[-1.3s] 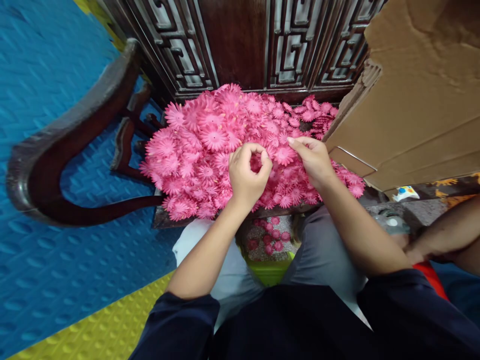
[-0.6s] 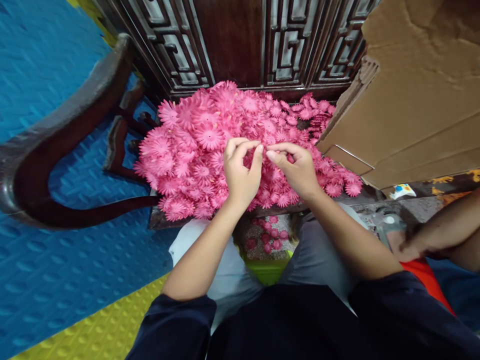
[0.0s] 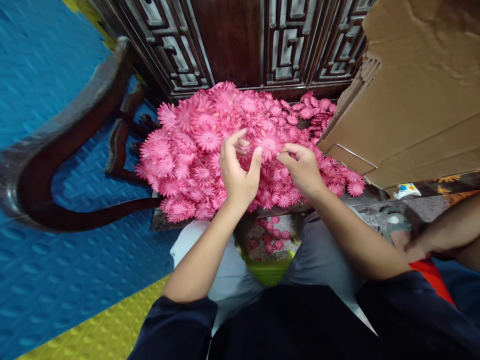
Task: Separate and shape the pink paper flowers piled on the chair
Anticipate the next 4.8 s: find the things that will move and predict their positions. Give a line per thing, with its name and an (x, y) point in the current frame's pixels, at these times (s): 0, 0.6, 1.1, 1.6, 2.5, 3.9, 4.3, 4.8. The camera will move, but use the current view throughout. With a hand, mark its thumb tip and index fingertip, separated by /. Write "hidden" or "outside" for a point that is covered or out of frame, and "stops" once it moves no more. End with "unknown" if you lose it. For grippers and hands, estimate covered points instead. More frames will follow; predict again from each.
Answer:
stack of pink paper flowers: (269, 145) (264, 149) (267, 149) (286, 140) (268, 151) (269, 157) stops
left hand: (262, 149)/(250, 134) (258, 148)/(248, 138) (262, 149)/(251, 139) (273, 158)/(268, 150) (260, 152)/(261, 153) (267, 157)/(264, 162) (270, 155)/(267, 157) (267, 157)/(263, 157)
right hand: (275, 154)/(278, 162) (268, 156)/(279, 164) (274, 149)/(279, 159) (301, 126)/(290, 135) (272, 151)/(278, 148) (271, 161)/(270, 167) stops

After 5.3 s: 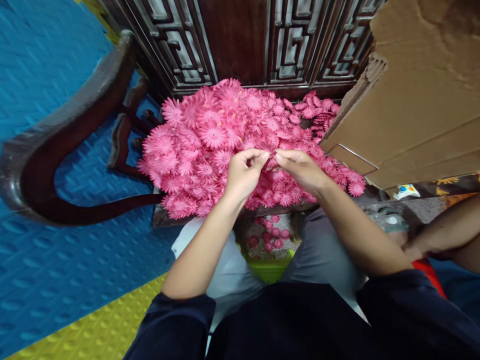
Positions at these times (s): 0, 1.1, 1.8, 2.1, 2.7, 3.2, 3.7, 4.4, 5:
stack of pink paper flowers: (271, 156) (267, 144) (267, 150) (268, 145) (271, 144) (273, 149) (275, 148) (272, 145) (271, 143)
right hand: (274, 159)/(269, 166) (276, 154)/(274, 152) (272, 158)/(272, 158) (273, 154)/(274, 156) (278, 149)/(278, 156) (274, 155)/(275, 159) (280, 153)/(279, 157) (273, 156)/(275, 153) (275, 154)/(277, 153)

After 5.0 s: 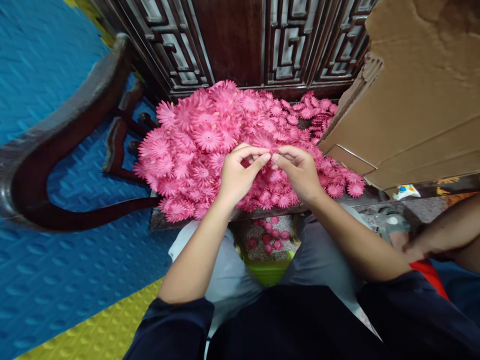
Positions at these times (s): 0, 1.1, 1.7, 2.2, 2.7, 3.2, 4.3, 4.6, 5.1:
stack of pink paper flowers: (267, 145) (267, 149) (294, 133) (271, 149) (272, 152) (271, 148) (271, 151) (272, 152) (271, 156)
left hand: (272, 156)/(271, 152) (265, 155)/(262, 158) (211, 126)/(209, 134) (253, 145)/(243, 141) (277, 159)/(271, 157) (269, 154)/(269, 155) (268, 156)/(268, 155) (267, 154)/(269, 156) (261, 155)/(263, 159)
right hand: (271, 156)/(273, 155) (273, 155)/(272, 160) (297, 141)/(299, 145) (280, 151)/(282, 152) (273, 155)/(274, 154) (275, 152)/(276, 151) (273, 154)/(274, 154) (275, 153)/(276, 154) (276, 156)/(277, 160)

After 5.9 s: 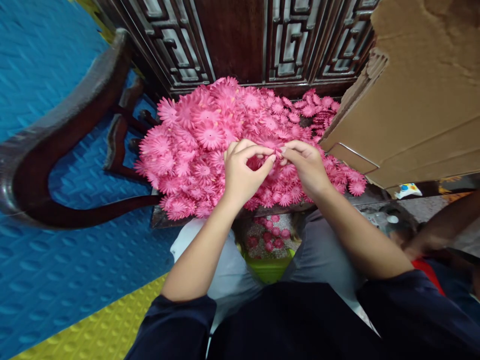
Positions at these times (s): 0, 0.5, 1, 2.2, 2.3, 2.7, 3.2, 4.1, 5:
stack of pink paper flowers: (276, 151) (273, 151) (275, 151) (272, 153) (270, 157) (288, 139) (279, 142) (276, 146) (270, 151)
left hand: (273, 157)/(273, 154) (270, 157)/(270, 159) (276, 156)/(270, 158) (269, 152)/(264, 158) (266, 152)/(261, 158) (221, 138)/(221, 147) (233, 135)/(223, 132) (230, 133)/(217, 110) (265, 149)/(260, 147)
right hand: (280, 151)/(280, 151) (274, 154)/(276, 154) (277, 153)/(278, 155) (277, 154)/(278, 164) (277, 154)/(276, 164) (299, 143)/(298, 149) (289, 145)/(290, 152) (285, 148)/(286, 156) (277, 152)/(275, 157)

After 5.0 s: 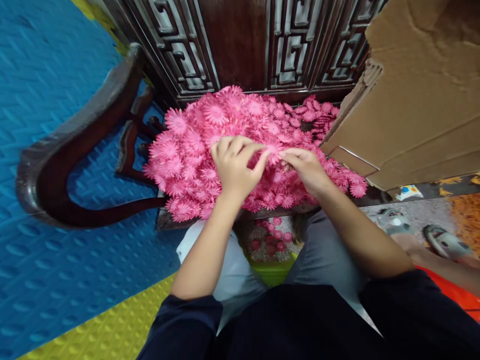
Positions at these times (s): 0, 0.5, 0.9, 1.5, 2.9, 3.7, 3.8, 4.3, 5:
stack of pink paper flowers: (273, 154) (277, 154) (277, 157) (275, 157) (282, 145) (281, 149) (281, 149) (284, 149) (279, 152)
left hand: (268, 151)/(263, 150) (278, 157)/(273, 155) (275, 158)/(272, 156) (269, 155)/(267, 158) (285, 146)/(275, 145) (282, 148)/(278, 149) (281, 147)/(276, 150) (286, 154)/(277, 151) (273, 154)/(272, 155)
right hand: (280, 154)/(278, 159) (278, 157)/(272, 161) (278, 157)/(276, 164) (278, 158)/(276, 164) (289, 149)/(285, 152) (284, 150)/(282, 156) (284, 150)/(282, 157) (286, 150)/(283, 155) (283, 152)/(281, 156)

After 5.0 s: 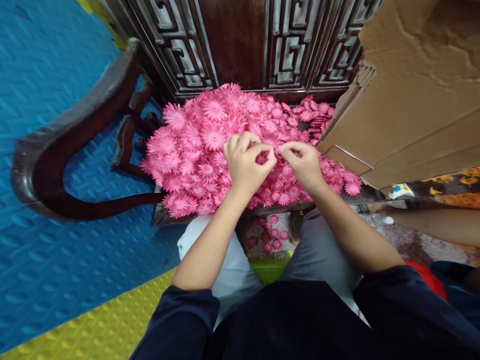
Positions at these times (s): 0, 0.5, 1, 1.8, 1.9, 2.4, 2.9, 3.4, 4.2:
left hand: (270, 150)/(269, 152) (270, 150)/(268, 153) (280, 150)/(273, 147) (274, 150)/(273, 149) (272, 150)/(271, 152) (272, 150)/(270, 152) (271, 147)/(268, 147) (277, 147)/(271, 147) (276, 150)/(269, 153)

